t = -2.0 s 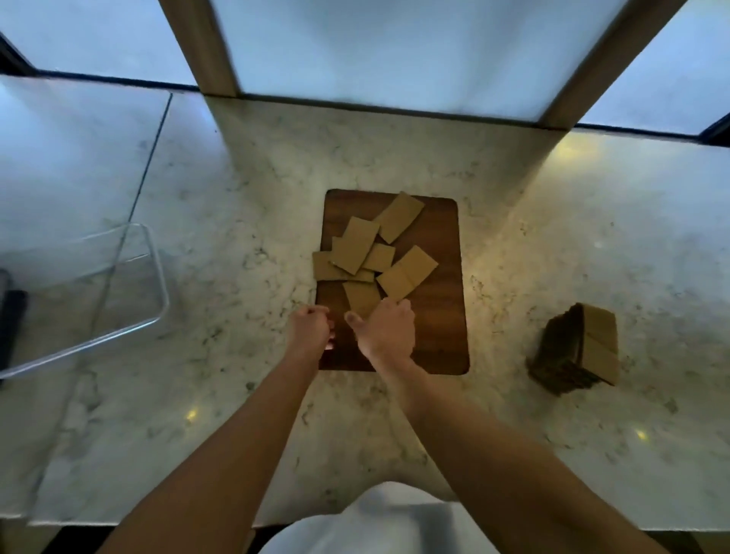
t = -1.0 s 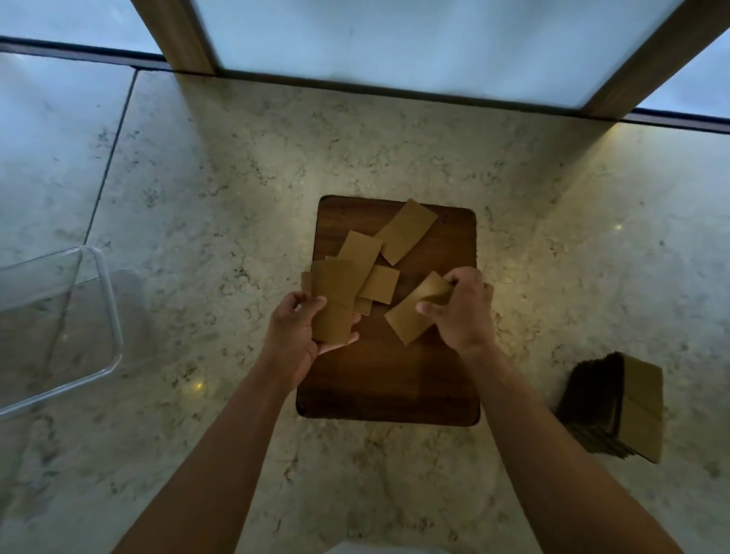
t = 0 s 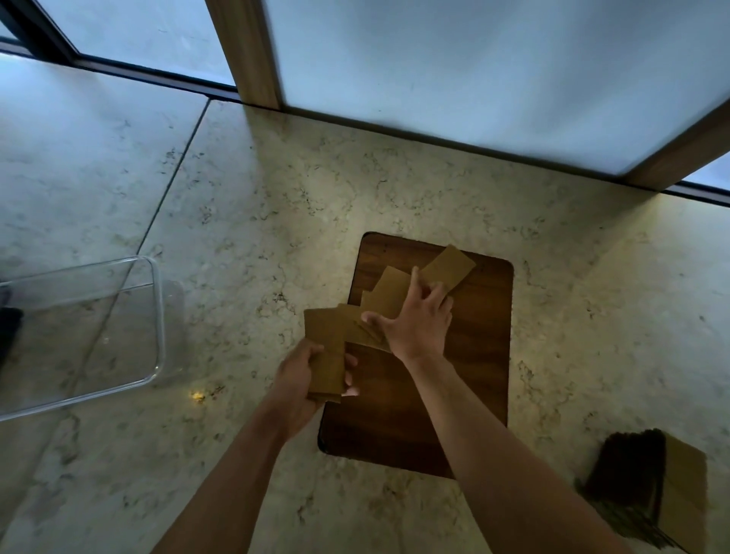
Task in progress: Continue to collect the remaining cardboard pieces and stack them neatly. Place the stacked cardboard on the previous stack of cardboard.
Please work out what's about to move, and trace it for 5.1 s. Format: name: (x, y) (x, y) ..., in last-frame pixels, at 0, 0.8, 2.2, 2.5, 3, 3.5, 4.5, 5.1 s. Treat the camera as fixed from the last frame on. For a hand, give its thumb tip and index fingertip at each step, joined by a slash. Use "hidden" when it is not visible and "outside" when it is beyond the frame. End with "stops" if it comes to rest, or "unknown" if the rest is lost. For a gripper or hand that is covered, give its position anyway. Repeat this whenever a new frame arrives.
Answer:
brown cardboard piece: (387, 297) (338, 356) hidden hidden hidden hidden hidden hidden
brown cardboard piece: (366, 299) (366, 299) (390, 305) hidden hidden hidden hidden hidden
brown cardboard piece: (359, 327) (359, 327) (427, 287) (411, 281) (371, 302) hidden hidden hidden
brown cardboard piece: (446, 272) (446, 272) (446, 272) (446, 272) (437, 278) (393, 351) hidden hidden
left hand: (323, 345)/(341, 334) (334, 356)/(350, 341) (387, 301)/(384, 297) (391, 305)/(380, 307) (368, 308)/(372, 299) (401, 324)/(394, 317) (425, 362)/(422, 346) (464, 358)/(456, 346)
right hand: (361, 312)/(418, 270) (393, 316)/(413, 286) (438, 270)/(438, 300) (416, 272)/(411, 294) (425, 273)/(435, 263) (406, 325)/(401, 301) (483, 382)/(470, 381) (528, 422)/(523, 393)

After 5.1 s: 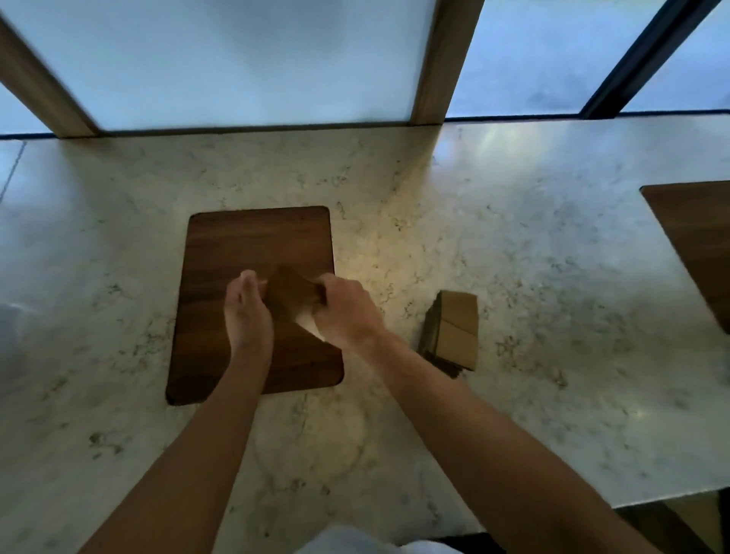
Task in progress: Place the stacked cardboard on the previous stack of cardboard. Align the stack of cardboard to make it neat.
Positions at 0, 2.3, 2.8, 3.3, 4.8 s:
thick stack of cardboard pieces: (451, 332) hidden (422, 328) (289, 275) (278, 288)

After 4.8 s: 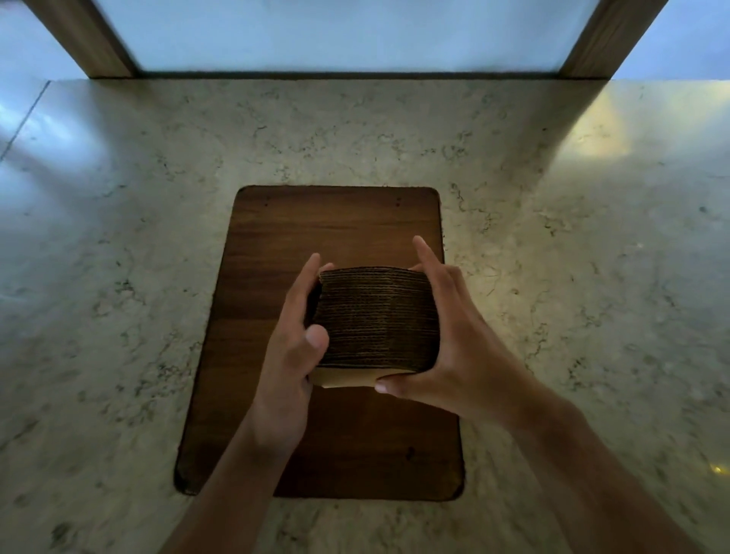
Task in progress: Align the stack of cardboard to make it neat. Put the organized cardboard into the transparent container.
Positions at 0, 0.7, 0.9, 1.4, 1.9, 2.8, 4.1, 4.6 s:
thick stack of cardboard pieces: (374, 324) (381, 344) (373, 337) (375, 330) (365, 334) (334, 347) outside outside
left hand: (335, 321)/(325, 260) (324, 314)/(328, 278) (313, 300)/(322, 277) (324, 298)/(322, 259) (331, 298)/(336, 270) (294, 304)/(305, 275) outside outside
right hand: (372, 391)/(418, 237) (386, 366)/(430, 261) (396, 321)/(420, 262) (412, 309)/(421, 252) (363, 392)/(356, 257) (330, 427)/(340, 293) outside outside

